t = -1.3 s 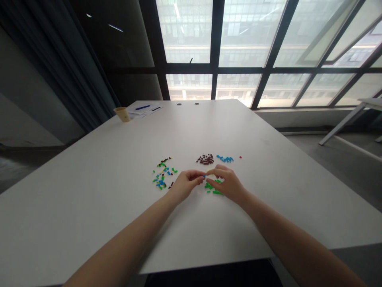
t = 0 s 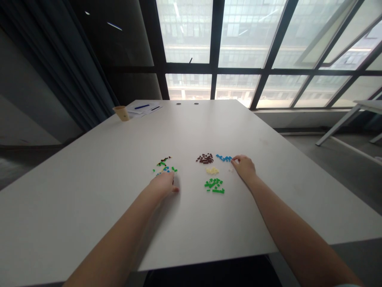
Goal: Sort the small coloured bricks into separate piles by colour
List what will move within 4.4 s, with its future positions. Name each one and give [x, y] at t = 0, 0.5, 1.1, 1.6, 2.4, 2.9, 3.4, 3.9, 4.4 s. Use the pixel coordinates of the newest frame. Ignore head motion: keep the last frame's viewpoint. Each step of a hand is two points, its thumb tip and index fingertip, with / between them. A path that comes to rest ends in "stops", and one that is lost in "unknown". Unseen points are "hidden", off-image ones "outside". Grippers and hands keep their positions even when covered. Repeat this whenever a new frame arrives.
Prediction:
small brown brick: hidden hidden [177, 173] [204, 176] [206, 178] [199, 162] hidden hidden hidden
small cream brick: [171, 190] [171, 190] [171, 190] hidden hidden hidden hidden hidden [201, 171]
left hand: [177, 191]/[173, 186] [173, 178]/[173, 181] [176, 175]/[180, 176] [205, 178]/[203, 176] [208, 180]/[204, 179] [178, 185]/[173, 182] [170, 188]/[170, 189] [175, 180]/[177, 183] [200, 173]/[202, 173]
right hand: [233, 160]/[232, 161] [236, 158]/[234, 158] [234, 158]/[233, 160] [222, 164]/[219, 166] [209, 179]/[206, 178] [202, 163]/[200, 165] [203, 159]/[201, 161] [222, 163]/[220, 164] [212, 174]/[209, 171]

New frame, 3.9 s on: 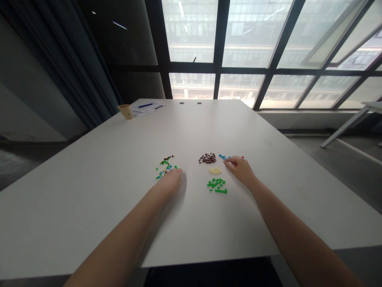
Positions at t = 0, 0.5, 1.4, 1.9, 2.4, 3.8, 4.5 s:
small cream brick: hidden [205, 170] [209, 174] [223, 169] [221, 170] hidden hidden
left hand: [179, 179]/[181, 181] [204, 172]/[206, 172] [207, 178]/[211, 172] [171, 183]/[167, 176] [168, 179]/[171, 176] [207, 171]/[205, 168] [210, 174]/[207, 172]
right hand: [227, 162]/[224, 163] [217, 174]/[213, 171] [213, 176]/[211, 176] [226, 168]/[225, 170] [225, 170]/[222, 170] [223, 168]/[221, 168] [212, 176]/[210, 177]

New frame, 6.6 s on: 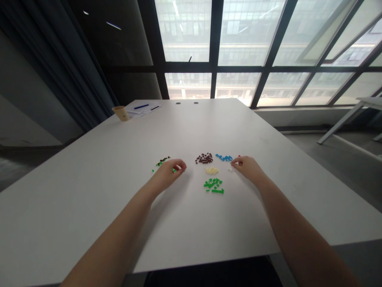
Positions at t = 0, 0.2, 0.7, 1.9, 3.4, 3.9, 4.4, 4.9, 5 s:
small green brick: hidden hidden [202, 173] [205, 186] [206, 185] hidden hidden hidden hidden
left hand: [184, 169]/[186, 171] [196, 169]/[195, 162] [200, 175]/[201, 167] [198, 177]/[199, 177] [174, 172]/[178, 171] [176, 171]/[178, 173] [194, 170]/[191, 168] [199, 174]/[198, 170] [200, 174]/[199, 168]
right hand: [233, 164]/[231, 164] [223, 164]/[220, 165] [210, 173]/[205, 171] [206, 185]/[204, 187] [210, 192]/[209, 194] [218, 171]/[217, 173] [218, 171]/[217, 174] [214, 173]/[213, 176] [214, 172]/[212, 175]

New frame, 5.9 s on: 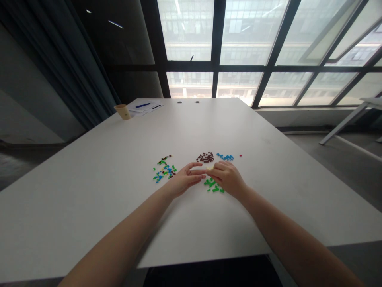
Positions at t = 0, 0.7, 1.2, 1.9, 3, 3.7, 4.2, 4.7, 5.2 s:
small green brick: [175, 170] [175, 170] [175, 170] hidden [205, 172] [206, 175] [206, 184] hidden hidden
left hand: [204, 177]/[202, 166] [195, 166]/[193, 162] [173, 160]/[175, 158] [175, 170]/[176, 171] [201, 178]/[207, 166] [204, 177]/[205, 163] [189, 169]/[191, 163] [172, 168]/[175, 168] [176, 168]/[181, 166]
right hand: [208, 175]/[204, 173] [222, 169]/[220, 171] [226, 169]/[222, 170] [221, 171]/[220, 171] [218, 166]/[214, 164] [208, 178]/[206, 176] [209, 188]/[207, 189] [215, 175]/[213, 178] [216, 173]/[214, 176]

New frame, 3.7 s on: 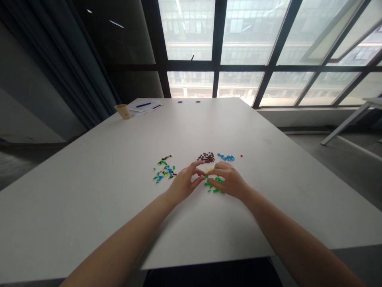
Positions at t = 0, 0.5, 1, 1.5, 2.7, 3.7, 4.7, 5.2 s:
small green brick: [207, 176] [207, 185] hidden hidden hidden hidden hidden hidden
small green brick: [174, 167] [175, 166] [177, 166] [178, 165] [204, 174] hidden hidden hidden
left hand: [205, 178]/[205, 164] [189, 169]/[192, 163] [173, 168]/[175, 168] [176, 168]/[182, 167] [202, 177]/[202, 171] [161, 184]/[164, 178] [158, 180]/[162, 179] [161, 179]/[164, 179]
right hand: [209, 178]/[206, 177] [210, 189]/[208, 190] [215, 176]/[214, 178] [216, 173]/[215, 176] [208, 178]/[206, 174] [227, 177]/[220, 177] [225, 172]/[214, 175] [228, 168]/[218, 169]

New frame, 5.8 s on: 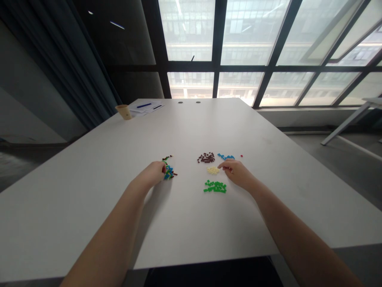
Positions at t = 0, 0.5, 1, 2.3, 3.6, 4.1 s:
small blue brick: hidden hidden hidden [216, 167] [235, 160] hidden
left hand: [160, 176]/[165, 176] [166, 168]/[170, 170] [193, 165]/[192, 165] [201, 171]/[198, 163] [173, 169]/[172, 170] [168, 169]/[170, 171]
right hand: [228, 169]/[218, 169] [227, 169]/[217, 170] [226, 170]/[216, 171] [218, 166]/[216, 166] [237, 159]/[235, 160] [239, 160]/[236, 160]

